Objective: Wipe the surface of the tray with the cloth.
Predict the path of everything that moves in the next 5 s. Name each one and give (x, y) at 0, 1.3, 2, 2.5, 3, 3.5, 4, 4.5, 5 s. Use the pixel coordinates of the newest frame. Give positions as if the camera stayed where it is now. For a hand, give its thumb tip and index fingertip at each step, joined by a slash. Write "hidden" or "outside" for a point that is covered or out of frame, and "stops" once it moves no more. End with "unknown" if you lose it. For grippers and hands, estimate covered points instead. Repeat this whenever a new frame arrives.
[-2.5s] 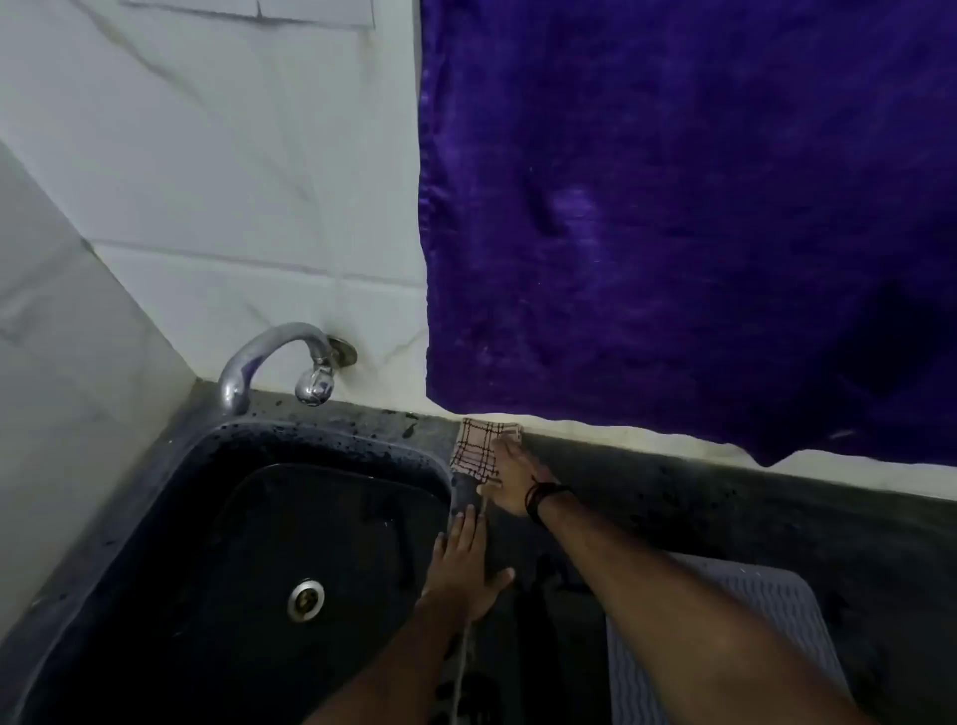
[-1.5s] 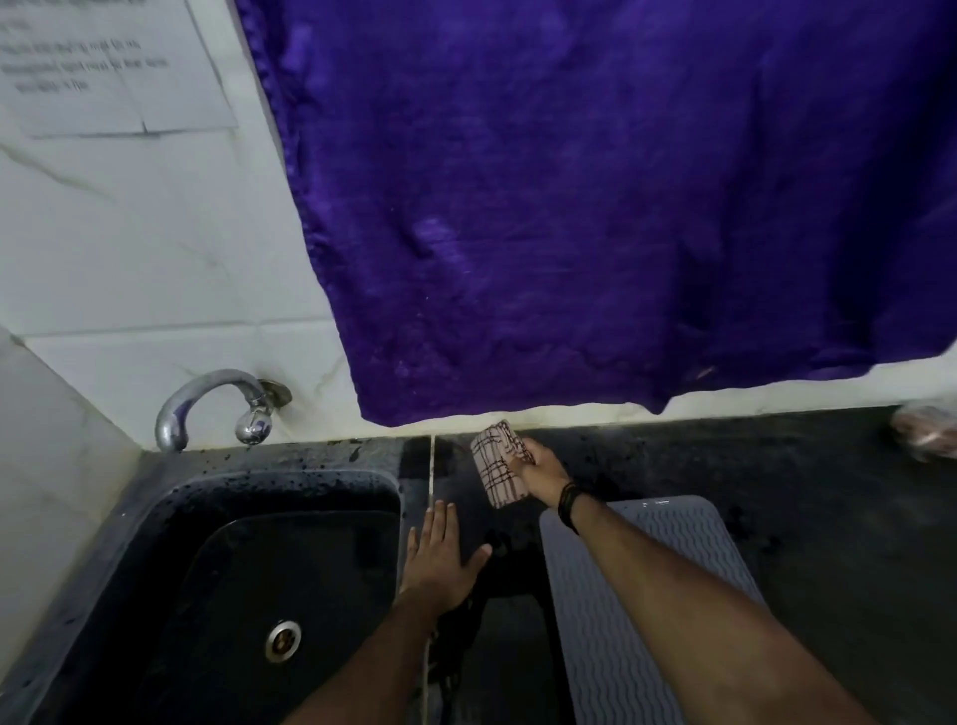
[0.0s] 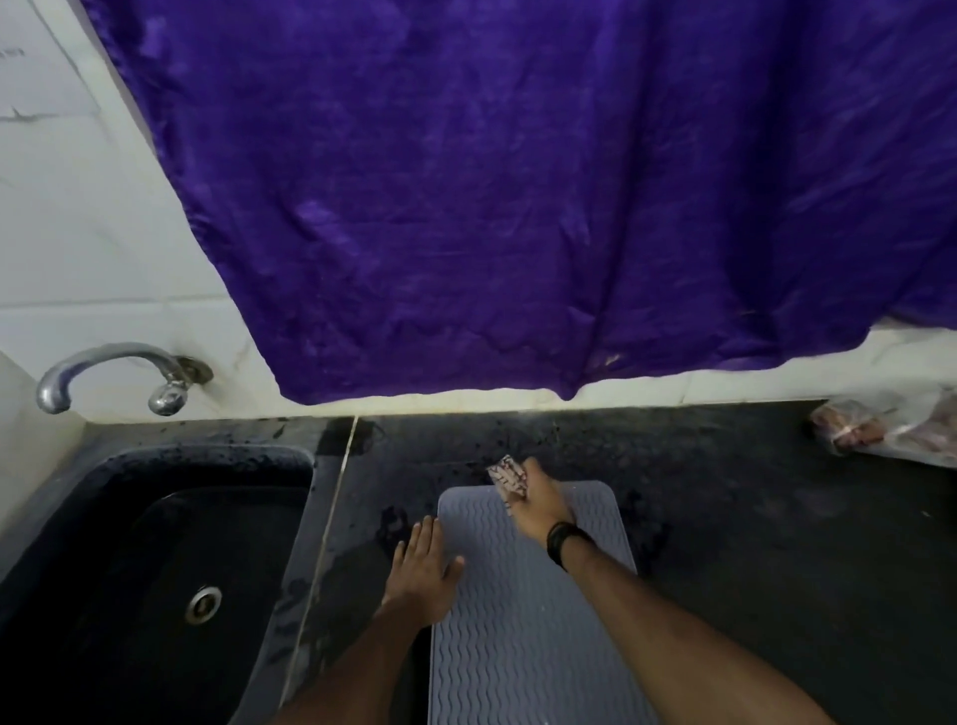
checkered cloth: (510, 478) (471, 503) (464, 516) (448, 507) (458, 541) (462, 528) (458, 522) (456, 521) (458, 548)
left hand: (459, 551)/(432, 516) (436, 553)/(430, 519) (434, 553)/(431, 523) (435, 553)/(432, 522) (434, 563)/(430, 520) (434, 556)/(430, 519) stops
right hand: (513, 492)/(518, 483) (472, 534)/(446, 501) (460, 537)/(450, 498) (466, 523)/(436, 493) (472, 566)/(446, 530) (472, 547)/(446, 519) (468, 532)/(443, 503) (468, 542)/(444, 507) (472, 568)/(446, 532)

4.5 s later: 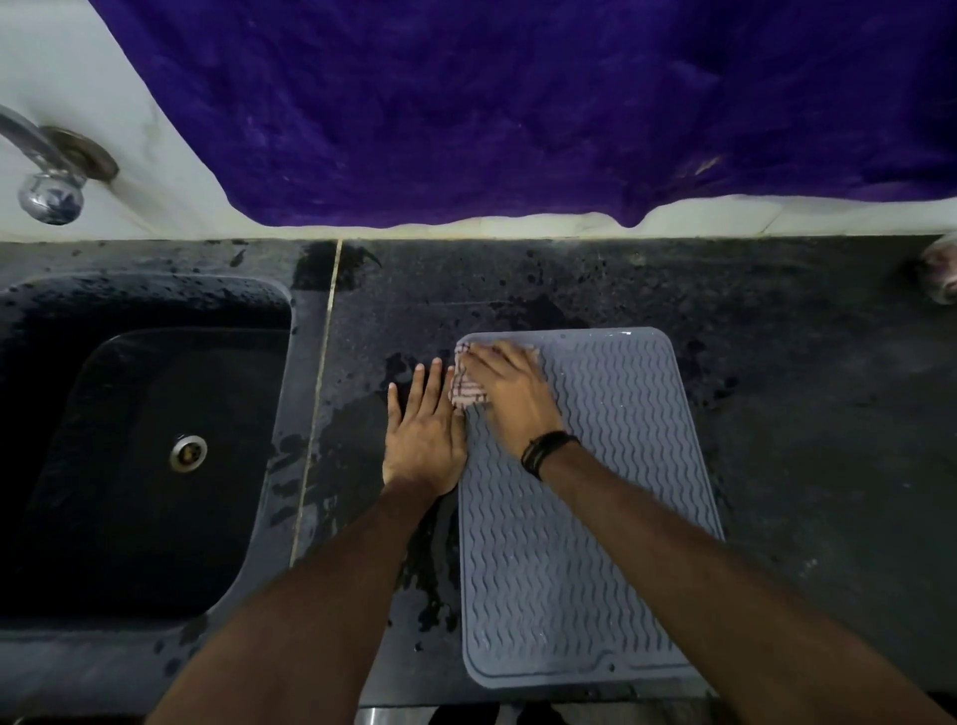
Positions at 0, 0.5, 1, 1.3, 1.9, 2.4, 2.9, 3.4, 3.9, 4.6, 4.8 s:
checkered cloth: (483, 374) (486, 405) (490, 408) (493, 431) (487, 432) (483, 387) (489, 426) (473, 415) (479, 379) (485, 381) (482, 405)
left hand: (456, 408)/(445, 366) (450, 412)/(447, 367) (447, 412)/(446, 367) (449, 409)/(446, 366) (451, 448)/(439, 394) (451, 436)/(441, 392) stops
right hand: (498, 398)/(467, 357) (504, 428)/(471, 387) (496, 434)/(470, 393) (505, 463)/(474, 417) (496, 458)/(460, 419) (495, 404)/(469, 372) (512, 444)/(479, 405) (489, 426)/(465, 387) (491, 390)/(481, 375) (498, 393)/(481, 387) (500, 418)/(473, 399)

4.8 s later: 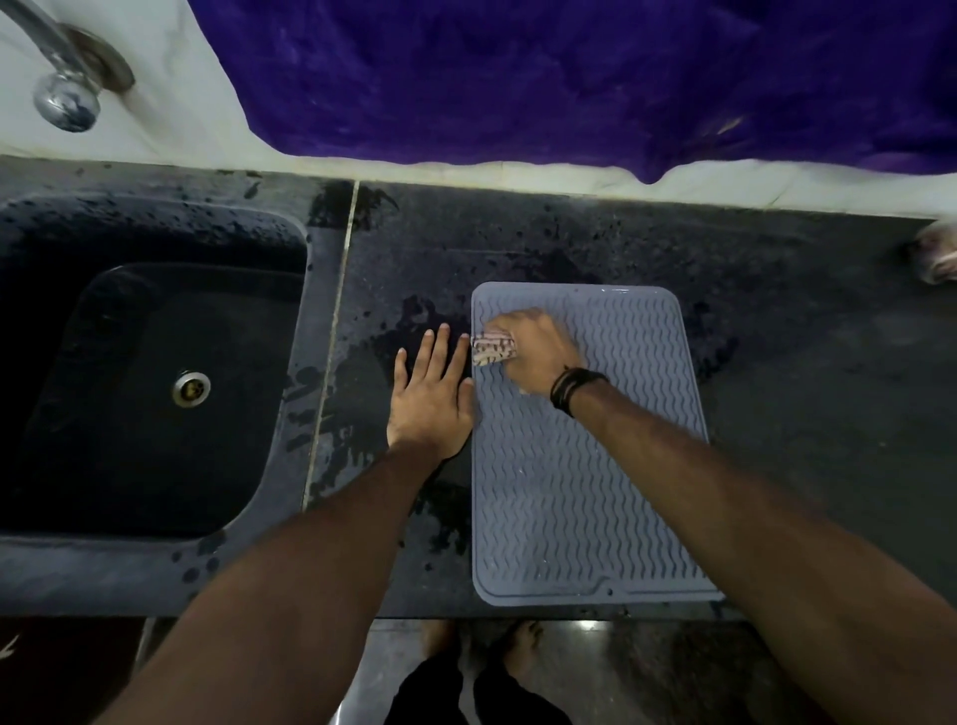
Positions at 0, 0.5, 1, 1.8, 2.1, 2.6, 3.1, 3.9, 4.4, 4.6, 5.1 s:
checkered cloth: (498, 347) (504, 365) (505, 407) (512, 439) (516, 441) (516, 441) (496, 424) (501, 451) (513, 508) (514, 517) (515, 486)
left hand: (466, 376)/(457, 335) (465, 376)/(457, 335) (464, 375)/(458, 334) (466, 379)/(458, 336) (465, 377)/(458, 335) (465, 377)/(457, 335) (464, 383)/(458, 341) (467, 429)/(461, 384) (464, 440)/(459, 398) stops
right hand: (515, 361)/(489, 341) (521, 386)/(495, 344) (524, 442)/(488, 396) (529, 466)/(491, 427) (534, 465)/(499, 417) (533, 479)/(502, 430) (510, 436)/(481, 390) (517, 471)/(487, 429) (529, 544)/(493, 495) (535, 542)/(495, 495) (531, 511)/(497, 468)

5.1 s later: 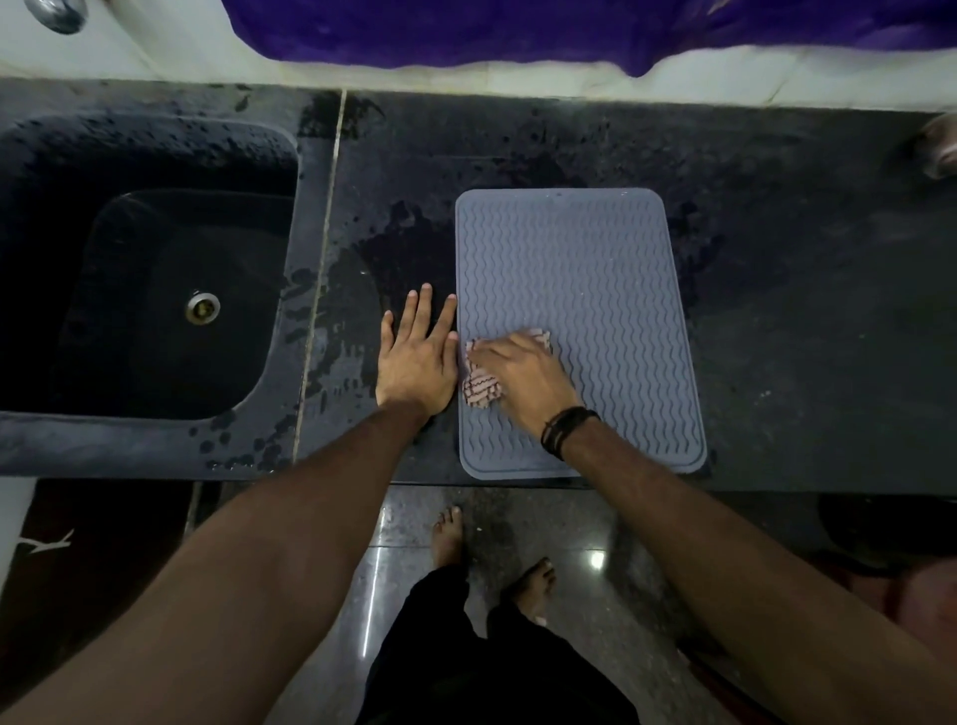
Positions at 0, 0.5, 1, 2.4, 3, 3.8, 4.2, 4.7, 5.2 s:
checkered cloth: (495, 371) (501, 403) (499, 411) (509, 416) (495, 427) (494, 449) (515, 487) (517, 456) (520, 429)
left hand: (449, 333)/(444, 296) (449, 333)/(444, 296) (450, 332)/(445, 296) (451, 370)/(448, 331) stops
right hand: (510, 393)/(478, 355) (517, 425)/(483, 381) (511, 424)/(478, 394) (524, 435)/(486, 403) (509, 435)/(474, 412) (510, 456)/(473, 434) (532, 491)/(489, 470) (534, 469)/(495, 444) (532, 448)/(500, 409)

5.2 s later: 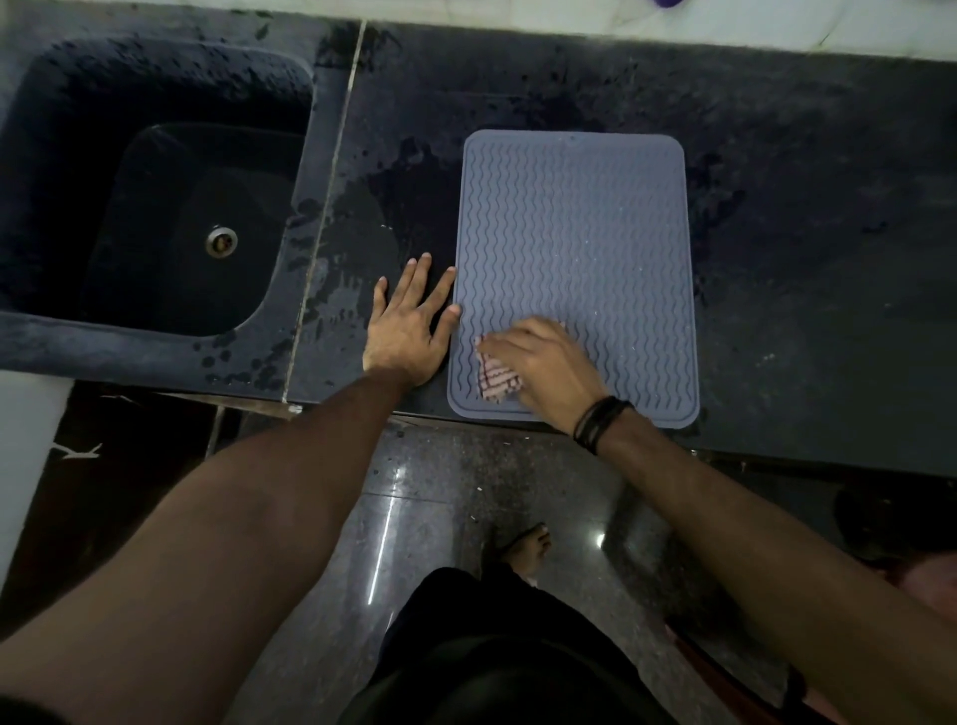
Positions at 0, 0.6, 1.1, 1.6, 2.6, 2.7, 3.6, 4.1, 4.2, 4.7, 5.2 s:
checkered cloth: (507, 368) (497, 371) (498, 354) (489, 278) (484, 298) (487, 302) (475, 210) (480, 207) (481, 184) (490, 203) (483, 177)
left hand: (452, 306)/(446, 269) (453, 305)/(443, 267) (453, 305)/(439, 263) (452, 306)/(440, 263) (449, 297)/(440, 255) (453, 286)/(447, 243) (456, 238)/(451, 199) (459, 228)/(455, 187) (463, 207)/(459, 169) (462, 193)/(457, 152) (463, 194)/(455, 153)
right hand: (517, 388)/(488, 347) (514, 396)/(484, 352) (512, 379)/(479, 339) (503, 301)/(475, 257) (486, 309)/(469, 281) (490, 315)/(467, 284) (491, 209)/(468, 184) (488, 210)/(472, 184) (491, 188)/(475, 167) (501, 204)/(482, 179) (492, 182)/(475, 153)

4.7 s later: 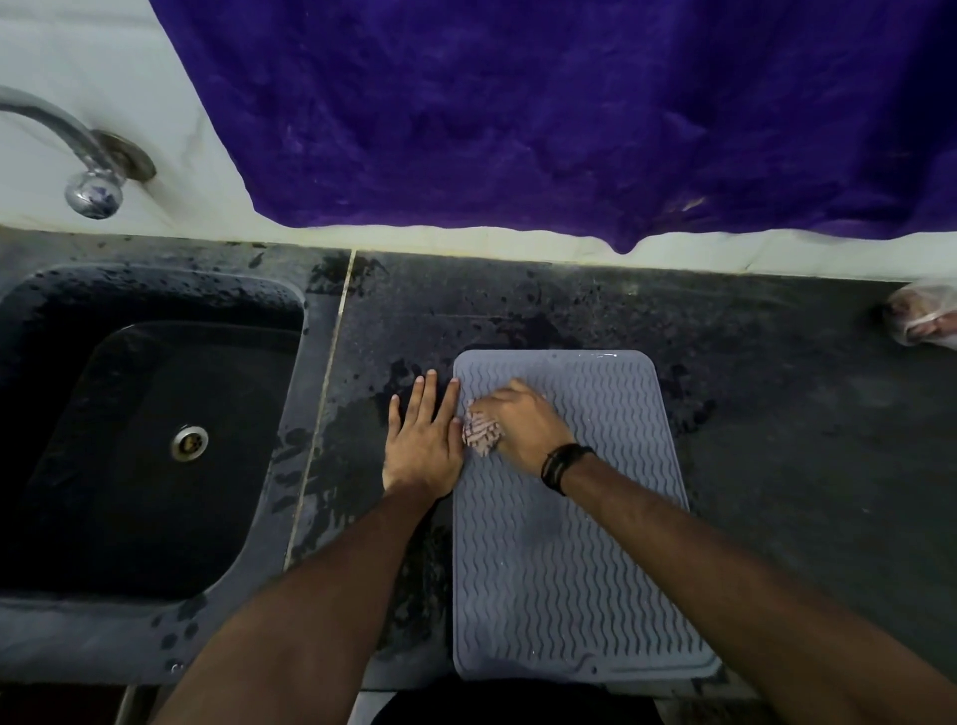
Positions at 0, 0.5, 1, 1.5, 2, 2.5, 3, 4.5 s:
checkered cloth: (484, 431) (475, 402) (480, 374) (468, 379) (494, 378) (499, 413) (488, 397) (491, 414)
right hand: (496, 433)/(475, 407) (484, 407)/(466, 379) (497, 376)/(477, 343) (487, 376)/(462, 350) (507, 385)/(490, 352) (509, 422)/(490, 385) (497, 408)/(483, 373) (496, 422)/(480, 392)

